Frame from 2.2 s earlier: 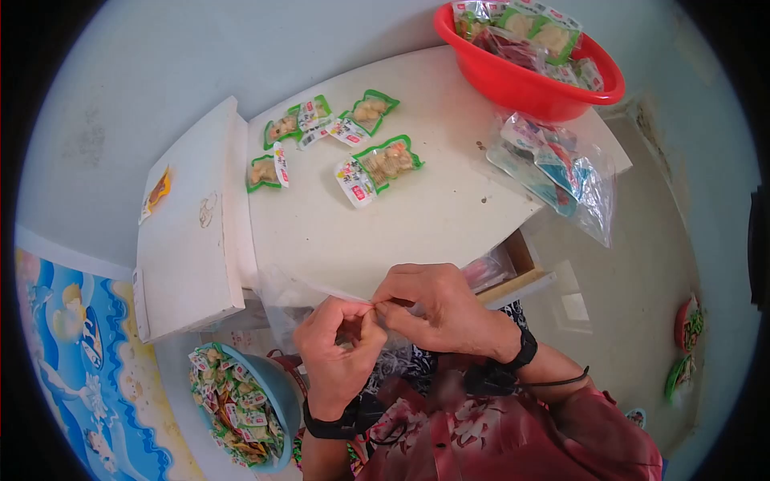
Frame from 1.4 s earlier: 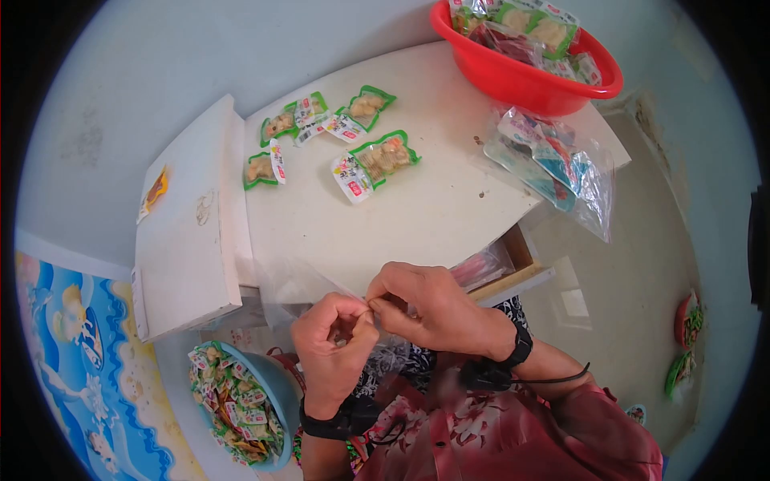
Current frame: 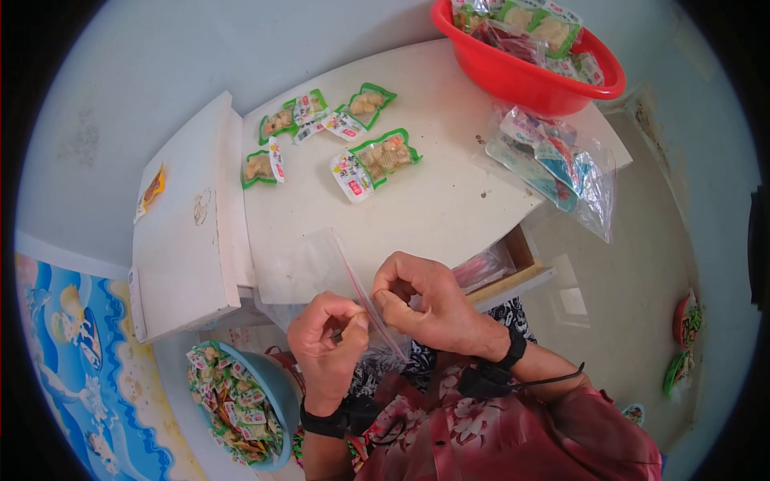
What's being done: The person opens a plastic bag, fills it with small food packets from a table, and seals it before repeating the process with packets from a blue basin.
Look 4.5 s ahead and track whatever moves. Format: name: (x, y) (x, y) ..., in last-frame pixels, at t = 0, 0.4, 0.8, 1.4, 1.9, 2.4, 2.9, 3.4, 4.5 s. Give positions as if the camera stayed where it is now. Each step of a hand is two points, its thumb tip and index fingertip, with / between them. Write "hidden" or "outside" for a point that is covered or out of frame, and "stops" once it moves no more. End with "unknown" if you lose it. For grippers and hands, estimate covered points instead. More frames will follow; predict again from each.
clear zip plastic bag: (319, 283) (318, 284) (337, 289) (319, 292) (318, 287) (300, 299) (339, 264) (392, 219) (392, 188)
green food packet: (375, 165) (375, 165) (375, 165) (375, 165) (375, 165) (360, 175) (447, 121) (425, 233) (402, 198)
left hand: (362, 317)/(357, 318) (365, 311)/(363, 306) (345, 319)/(346, 322) (370, 327)/(363, 329) (288, 308)/(279, 303) (284, 308)/(275, 313) (290, 255)/(291, 252) (423, 244)/(424, 231) (406, 263)/(398, 262)
right hand: (380, 298)/(384, 296) (374, 305)/(382, 300) (396, 267)/(401, 261) (365, 301)/(362, 273) (356, 269)/(353, 243) (366, 166)/(335, 154) (459, 117)/(465, 113) (437, 250)/(451, 245) (437, 214)/(422, 216)

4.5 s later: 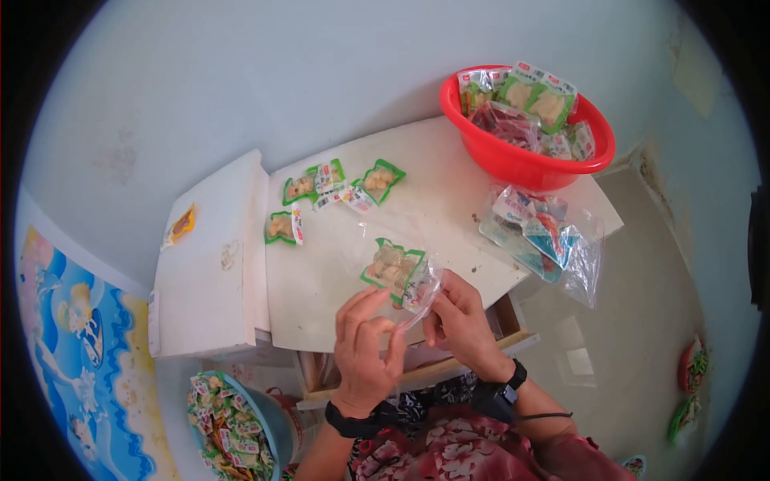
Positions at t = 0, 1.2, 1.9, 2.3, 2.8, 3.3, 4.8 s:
clear zip plastic bag: (391, 265) (351, 285) (382, 284) (360, 293) (356, 290) (356, 298) (374, 282)
green food packet: (399, 272) (359, 285) (388, 275) (368, 296) (359, 296) (356, 311) (382, 279)
left hand: (397, 326)/(390, 325) (426, 291)/(411, 286) (421, 341)/(402, 315) (429, 348)/(411, 320) (418, 303)/(417, 292) (422, 300)/(417, 283) (434, 346)/(393, 304)
right hand: (426, 288)/(415, 288) (403, 303)/(397, 288) (416, 284)/(408, 280) (397, 302)/(396, 281) (406, 312)/(407, 299) (415, 307)/(409, 296) (420, 286)/(408, 276)

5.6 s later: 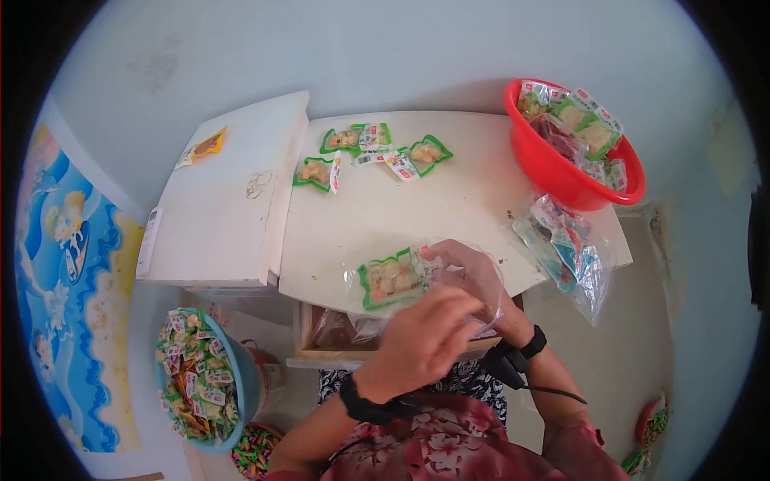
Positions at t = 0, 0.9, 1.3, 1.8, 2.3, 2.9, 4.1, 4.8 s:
clear zip plastic bag: (421, 277) (417, 277) (426, 270) (430, 265) (417, 271) (399, 277) (380, 269) (403, 275)
green food packet: (398, 277) (387, 285) (391, 276) (403, 275) (398, 283) (389, 294) (378, 293) (378, 293)
green food packet: (419, 158) (419, 158) (419, 158) (419, 158) (419, 158) (419, 158) (427, 176) (523, 267)
left hand: (470, 326)/(475, 307) (379, 219)/(382, 221) (398, 260)/(379, 210) (403, 289)/(391, 232) (403, 249)/(391, 247) (348, 232)/(339, 235) (328, 319)/(324, 294) (470, 326)/(456, 291)
right hand: (438, 277)/(430, 259) (420, 271)/(408, 260) (448, 299)/(435, 277) (460, 269)/(458, 264) (424, 275)/(438, 278) (427, 299)/(440, 297) (429, 168)/(418, 158) (549, 270)/(555, 243)

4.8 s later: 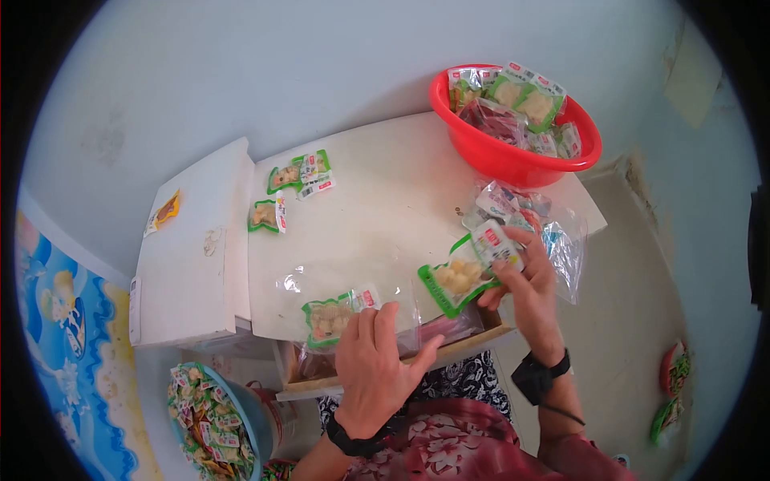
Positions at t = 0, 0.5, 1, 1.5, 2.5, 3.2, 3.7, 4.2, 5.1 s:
clear zip plastic bag: (349, 301) (346, 298) (326, 297) (331, 303) (316, 312) (331, 313) (343, 316) (308, 291) (329, 288)
green food packet: (469, 267) (410, 274) (349, 279) (346, 283) (320, 295) (338, 281) (322, 266) stops
left hand: (426, 337)/(397, 307) (403, 324)/(400, 323) (391, 329)/(391, 316) (292, 319)/(266, 291) (326, 313)/(287, 269) (326, 268)/(303, 243) (364, 244)/(360, 236) (397, 245)/(393, 226) (294, 236)/(273, 209)
right hand: (500, 263)/(502, 233) (443, 276)/(447, 240) (377, 288)/(378, 282) (375, 289)/(384, 302) (363, 282)/(340, 266) (371, 278)/(366, 269) (371, 277)/(367, 262) (376, 285)/(372, 269) (425, 269)/(410, 268)

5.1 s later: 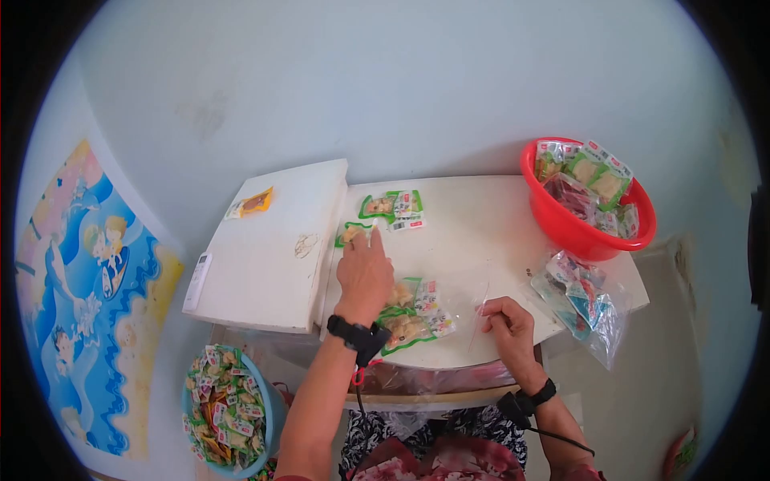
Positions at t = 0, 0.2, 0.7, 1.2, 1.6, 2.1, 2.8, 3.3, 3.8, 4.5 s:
clear zip plastic bag: (431, 313) (452, 302) (452, 302) (452, 302) (452, 302) (452, 302) (452, 302) (428, 295) (414, 303) (407, 306)
green food packet: (357, 234) (355, 230) (369, 212) (446, 310) (488, 328) (482, 372) (510, 309) (477, 296) (430, 291) (400, 290)
left hand: (386, 262)/(372, 233) (383, 250)/(369, 233) (374, 215)/(367, 218) (468, 353)/(476, 342) (463, 368)/(455, 342) (477, 383)/(472, 368) (443, 340)/(438, 318) (459, 322)/(458, 314) (465, 327)/(475, 313) (461, 334)/(472, 315)
right hand: (495, 316)/(483, 313) (494, 318)/(484, 313) (517, 310)/(511, 306) (476, 338)/(468, 299) (513, 337)/(504, 326) (509, 374)/(500, 365) (534, 313)/(526, 307) (500, 305)/(495, 301) (454, 307)/(444, 297) (438, 307)/(438, 302)

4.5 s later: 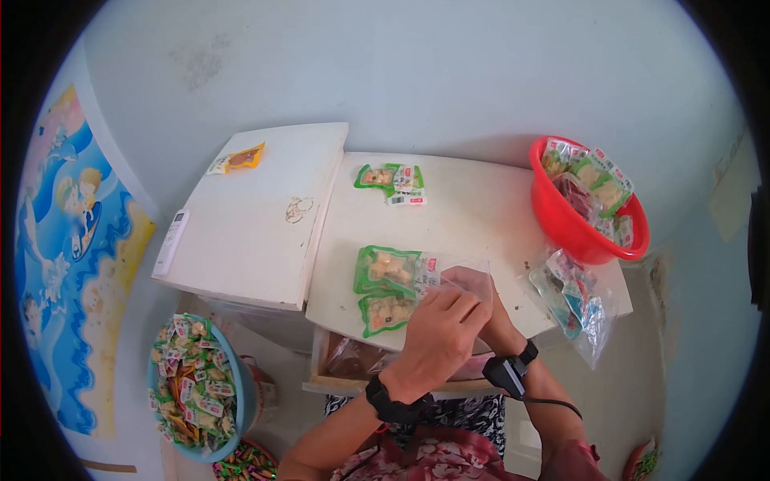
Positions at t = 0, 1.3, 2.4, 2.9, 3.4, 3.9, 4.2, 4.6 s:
clear zip plastic bag: (419, 289) (462, 272) (462, 272) (462, 272) (438, 285) (431, 287) (418, 291) (421, 300)
green food packet: (387, 178) (393, 178) (474, 319) (532, 328) (500, 312) (450, 302) (421, 308) (408, 313)
left hand: (471, 323)/(486, 304) (371, 185)/(384, 159) (476, 310)/(502, 296) (465, 343)/(460, 313) (471, 320)/(476, 315) (483, 334)/(488, 326) (459, 345)/(462, 327) (362, 320)/(335, 283)
right hand: (441, 292)/(440, 286) (545, 369)/(543, 356) (538, 320)/(494, 329) (559, 331)/(552, 323) (524, 318)/(515, 313) (474, 305)/(468, 302) (452, 313)/(449, 317) (440, 321)/(441, 321)

